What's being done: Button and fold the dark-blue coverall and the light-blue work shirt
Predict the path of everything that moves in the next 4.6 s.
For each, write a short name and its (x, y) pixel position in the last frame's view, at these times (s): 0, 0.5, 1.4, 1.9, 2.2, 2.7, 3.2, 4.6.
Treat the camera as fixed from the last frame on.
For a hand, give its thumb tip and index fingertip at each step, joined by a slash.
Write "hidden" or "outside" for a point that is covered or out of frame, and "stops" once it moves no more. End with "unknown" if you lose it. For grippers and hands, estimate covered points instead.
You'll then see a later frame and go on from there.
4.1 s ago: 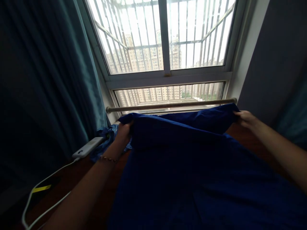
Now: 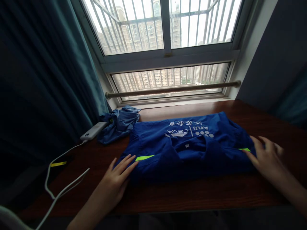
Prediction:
dark-blue coverall with white logo: (185, 147) (185, 141) (185, 139) (186, 138) (186, 138) (185, 138) (186, 143) (186, 140)
left hand: (127, 174)/(139, 162) (141, 163)/(153, 159) (171, 133)/(169, 134) (172, 146)/(176, 142) (168, 138)/(169, 149) (164, 157)/(165, 158) (168, 167)/(165, 167) (177, 140)/(176, 129)
right hand: (246, 149)/(250, 138) (220, 155)/(213, 144) (213, 144)/(206, 140) (209, 144)/(206, 143) (209, 150)/(213, 153) (206, 142)/(206, 146) (228, 172)/(234, 175) (202, 136)/(199, 130)

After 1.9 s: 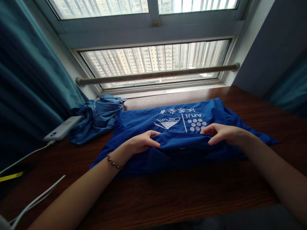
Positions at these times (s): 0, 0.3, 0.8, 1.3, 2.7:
left hand: (160, 147)/(166, 140) (155, 138)/(158, 151) (150, 165)/(152, 163) (155, 176)/(153, 175) (167, 140)/(166, 126)
right hand: (208, 143)/(203, 140) (207, 150)/(211, 152) (203, 140)/(202, 143) (230, 176)/(235, 178) (199, 133)/(195, 124)

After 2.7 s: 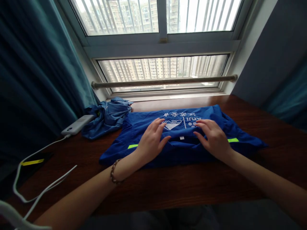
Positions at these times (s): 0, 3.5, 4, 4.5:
dark-blue coverall with white logo: (180, 135) (256, 116) stops
left hand: (170, 135)/(170, 124) (105, 173)/(106, 158) (108, 170)/(106, 156) (121, 118)/(109, 114)
right hand: (197, 132)/(194, 124) (222, 109)/(227, 107) (211, 112)/(212, 107) (201, 116)/(201, 114)

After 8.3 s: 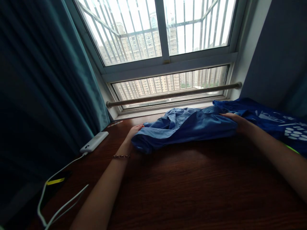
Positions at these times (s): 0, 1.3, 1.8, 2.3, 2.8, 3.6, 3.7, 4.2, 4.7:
light-blue work shirt: (185, 128) (193, 158) (191, 159) (184, 166) (188, 169) (184, 169) (184, 169) (181, 172) (179, 166)
left hand: (148, 125)/(148, 128) (150, 137)/(146, 138) (154, 148)/(158, 141) (162, 144)/(166, 136) (167, 159)/(170, 153) (176, 149)/(176, 140) (172, 146)/(170, 138) (167, 142)/(164, 138) (168, 142)/(166, 129)
right hand: (220, 116)/(216, 119) (225, 128)/(235, 127) unknown

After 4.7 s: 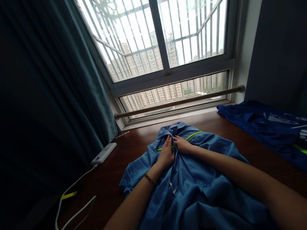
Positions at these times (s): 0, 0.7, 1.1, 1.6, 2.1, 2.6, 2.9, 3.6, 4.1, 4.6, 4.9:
left hand: (174, 151)/(172, 137) (176, 140)/(180, 131) (174, 135)/(173, 131) (181, 139)/(180, 138) (182, 144)/(179, 142) (179, 138)/(175, 137) (179, 137)/(176, 136) (180, 139)/(178, 138) (181, 139)/(179, 139) (178, 142)/(179, 139) (180, 139)/(180, 137)
right hand: (175, 147)/(168, 143) (187, 134)/(182, 135) (188, 134)/(189, 132) (180, 144)/(180, 142) (185, 139)/(184, 139) (186, 130)/(188, 129) (186, 129)/(187, 129) (181, 134)/(182, 134) (182, 138)/(182, 136) (186, 130)/(187, 128) (184, 131)/(184, 129)

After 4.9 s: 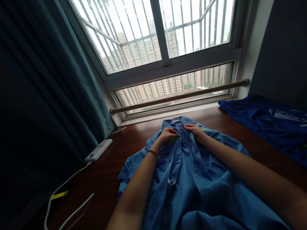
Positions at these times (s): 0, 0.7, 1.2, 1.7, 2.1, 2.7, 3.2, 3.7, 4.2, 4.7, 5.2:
light-blue work shirt: (189, 174) (190, 174) (189, 174) (189, 174) (189, 174) (190, 174) (190, 174) (189, 174) (189, 174) (189, 173) (185, 167)
left hand: (179, 137)/(179, 134) (178, 139)/(178, 136) (179, 138)/(179, 135) (181, 136)/(179, 133) (179, 136)/(179, 134) (174, 130)/(175, 131) (175, 134)/(177, 133) (176, 133)/(176, 135) (176, 136)/(177, 135) (176, 146)/(175, 132) (171, 132)/(171, 129)
right hand: (184, 128)/(184, 126) (180, 134)/(178, 132) (181, 133)/(179, 132) (180, 134)/(180, 133) (180, 134)/(180, 133) (178, 132)/(177, 130) (179, 133)/(179, 132) (179, 132)/(178, 132) (177, 135)/(177, 136) (181, 148)/(180, 141) (183, 130)/(181, 131)

